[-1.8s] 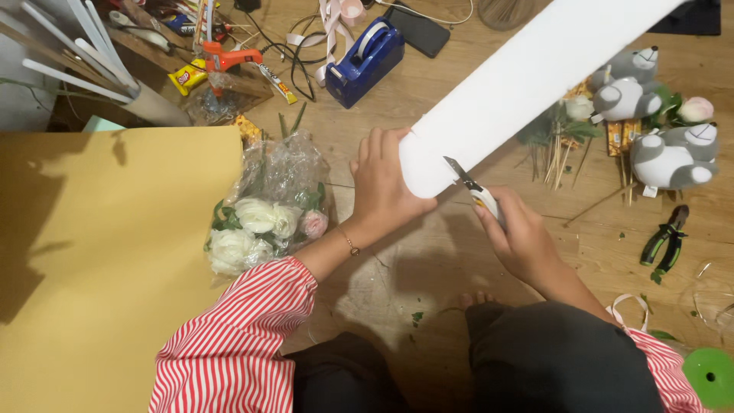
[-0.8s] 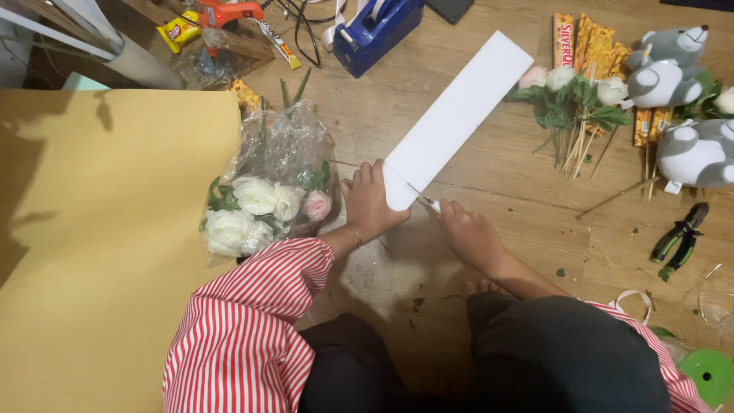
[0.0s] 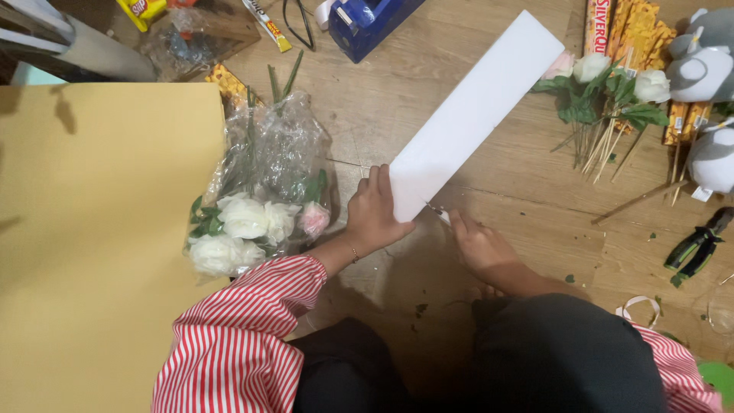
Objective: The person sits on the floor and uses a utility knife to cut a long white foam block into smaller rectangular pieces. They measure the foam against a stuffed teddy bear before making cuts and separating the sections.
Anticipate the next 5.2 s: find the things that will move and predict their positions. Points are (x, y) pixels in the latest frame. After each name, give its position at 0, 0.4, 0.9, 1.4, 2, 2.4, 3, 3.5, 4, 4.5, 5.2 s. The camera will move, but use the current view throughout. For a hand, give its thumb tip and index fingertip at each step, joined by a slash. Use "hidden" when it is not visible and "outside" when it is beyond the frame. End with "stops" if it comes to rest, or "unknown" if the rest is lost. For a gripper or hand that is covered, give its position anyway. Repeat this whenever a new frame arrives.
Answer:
long white foam block: (473, 117) (481, 121) (481, 121) (478, 120) (473, 127) (462, 135) (461, 125) (475, 98) (499, 83) (527, 76) (527, 76)
small white foam cube: hidden hidden hidden hidden hidden hidden hidden (396, 229) (409, 196) (479, 211) (453, 176)
white and yellow utility knife: (443, 216) (440, 216) (435, 212) (434, 212) (431, 212) (471, 241) (431, 133) (437, 124) (510, 142) (524, 191) (572, 174)
left hand: (410, 224)/(386, 169) (410, 226)/(389, 172) (411, 224)/(390, 172) (410, 224)/(388, 171) (411, 226)/(388, 174) (414, 228)/(385, 171) (410, 225)/(384, 184) (397, 258)/(382, 209) (410, 234)/(394, 160) (470, 255)/(499, 159) (436, 213)/(437, 133)
right hand: (458, 236)/(453, 222) (451, 233)/(448, 217) (437, 204)/(439, 210) (448, 234)/(442, 211) (449, 238)/(435, 207) (478, 256)/(471, 235) (421, 146)/(446, 146) (426, 138)/(454, 134) (479, 155)/(493, 158) (492, 204)/(494, 178) (550, 175)/(550, 153)

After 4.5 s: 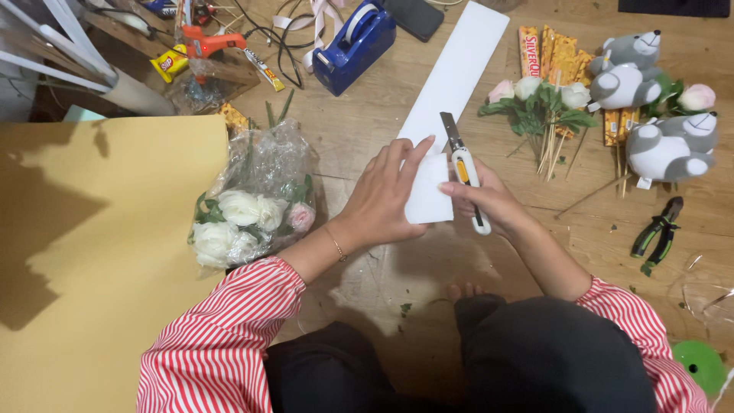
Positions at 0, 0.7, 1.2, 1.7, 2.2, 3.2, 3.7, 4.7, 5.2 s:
long white foam block: (455, 83) (455, 83) (455, 83) (452, 83) (455, 85) (427, 123) (420, 121) (419, 120) (428, 137)
small white foam cube: (428, 189) (406, 165) (362, 158) (365, 162) (366, 159) (361, 155) (362, 160) stops
white and yellow utility knife: (464, 172) (505, 158) (490, 166) (469, 130) (467, 132) (445, 175) (437, 174) (435, 174) (428, 187)
left hand: (423, 225)/(431, 140) (397, 199)/(388, 130) (360, 189)/(343, 132) (363, 195)/(343, 141) (371, 195)/(346, 135) (370, 183)/(331, 131) (364, 163)/(343, 130) (356, 166)/(340, 139) (362, 183)/(342, 150)
right hand: (438, 183)/(442, 167) (485, 159)/(487, 145) (462, 176)/(475, 158) (445, 144)/(469, 134) (440, 140)/(457, 130) (425, 185)/(438, 174) (417, 181)/(432, 168) (417, 180)/(432, 166) (410, 198)/(428, 184)

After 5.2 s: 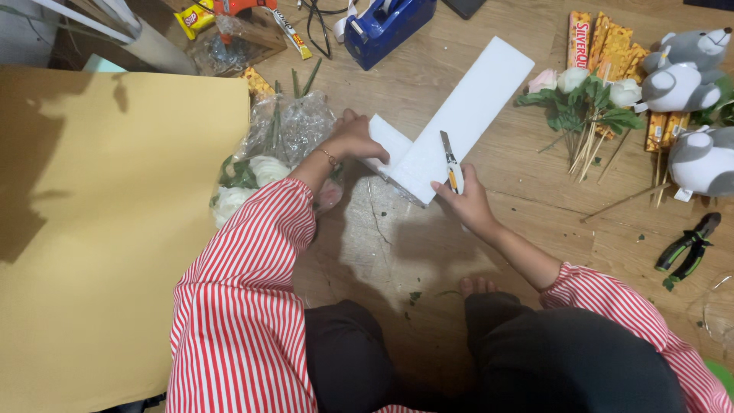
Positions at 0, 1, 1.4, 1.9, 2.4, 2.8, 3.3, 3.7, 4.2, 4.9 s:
long white foam block: (462, 120) (462, 138) stops
small white foam cube: (388, 142) (376, 145) (375, 144) (377, 145) (376, 144) (376, 145) (376, 145) (375, 146) (375, 136) (365, 115)
white and yellow utility knife: (454, 174) (448, 181) (441, 176) (439, 175) (439, 175) (446, 181) (456, 192) (472, 207) (497, 219) (506, 198)
left hand: (386, 163)/(368, 126) (415, 205)/(384, 127) (415, 204)/(382, 131) (414, 204)/(382, 132) (413, 204)/(381, 136) (412, 204)/(382, 137) (412, 206)/(380, 138) (413, 207)/(380, 137) (385, 159)/(368, 120) (413, 196)/(394, 143)
right hand: (435, 183)/(453, 171) (443, 186)/(447, 182) (442, 183)/(447, 175) (442, 184)/(447, 178) (442, 183)/(448, 180) (449, 188)/(456, 188) (465, 203)/(472, 206) (478, 222)/(484, 216) (500, 232)/(507, 222) (505, 209)/(508, 198)

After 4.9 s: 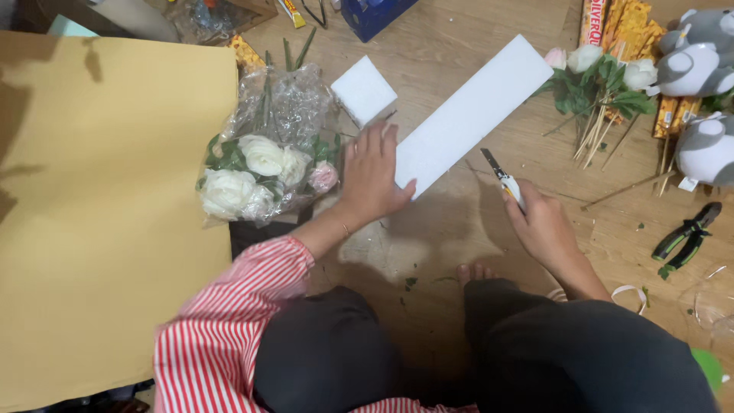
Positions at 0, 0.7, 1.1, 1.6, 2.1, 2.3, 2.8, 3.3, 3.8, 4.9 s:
white and yellow utility knife: (509, 187) (437, 166) (436, 168) (435, 167) (435, 166) (429, 160) (439, 167) (444, 172) (463, 174) (447, 178)
left hand: (413, 183)/(394, 126) (409, 200)/(386, 157) (410, 199)/(385, 158) (421, 190)/(393, 152) (422, 196)/(394, 153) (420, 196)/(393, 152) (426, 191)/(394, 154) (420, 189)/(395, 151) stops
right hand: (508, 198)/(510, 187) (442, 179)/(443, 163) (441, 180)/(443, 164) (449, 184)/(445, 168) (448, 179)/(453, 176) (443, 173)/(449, 174) (450, 178)/(459, 187) (454, 182)/(458, 191) (485, 181)/(493, 197) (466, 191)/(468, 201)

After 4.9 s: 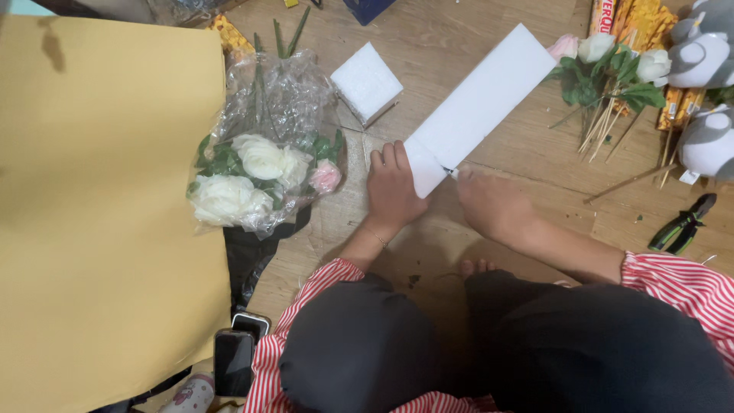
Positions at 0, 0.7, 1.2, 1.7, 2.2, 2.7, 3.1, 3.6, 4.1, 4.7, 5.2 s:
long white foam block: (477, 110) (484, 108) (491, 104) (473, 107) (470, 134) (653, 391) (545, 227) (620, 170) (457, 213) (444, 207) (439, 195)
white and yellow utility knife: (455, 174) (466, 189) (459, 180) (471, 196) (509, 180) (603, 133) (560, 145) (553, 156) (512, 211) (493, 210) (490, 207)
left hand: (427, 187)/(401, 146) (429, 194)/(397, 148) (428, 196)/(399, 150) (426, 188)/(387, 143) (412, 214)/(380, 157) (370, 157)/(474, 139) (401, 72)/outside (478, 190)/(458, 80) (421, 237)/(433, 164) (418, 235)/(427, 163) (437, 220)/(456, 164)
right hand: (475, 188)/(477, 198) (478, 194)/(479, 206) (464, 201)/(465, 191) (479, 216)/(476, 200) (496, 188)/(497, 192) (540, 185)/(541, 90) (509, 185)/(540, 79) (519, 147)/(547, 118) (508, 224)/(511, 202) (493, 226)/(497, 215) (497, 226)/(494, 206)

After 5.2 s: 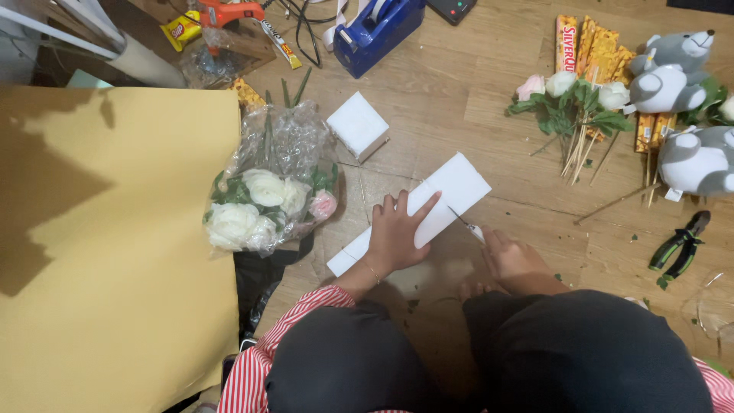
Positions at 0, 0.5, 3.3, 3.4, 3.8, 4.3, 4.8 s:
long white foam block: (409, 216) (404, 200) (421, 298) (421, 298) (440, 266) (443, 226) (420, 215)
white and yellow utility knife: (476, 232) (507, 231) (507, 231) (507, 229) (508, 224) (515, 234) (478, 232)
left hand: (425, 245)/(438, 194) (431, 249)/(436, 191) (504, 295)/(507, 270) (480, 302)/(486, 277) (401, 244)/(413, 218) (416, 260)/(437, 199) (410, 259)/(436, 198)
right hand: (486, 250)/(482, 232) (501, 202)/(506, 189) outside outside/(238, 402) (503, 244)/(518, 221) (507, 240)/(511, 219) (483, 246)/(480, 226)

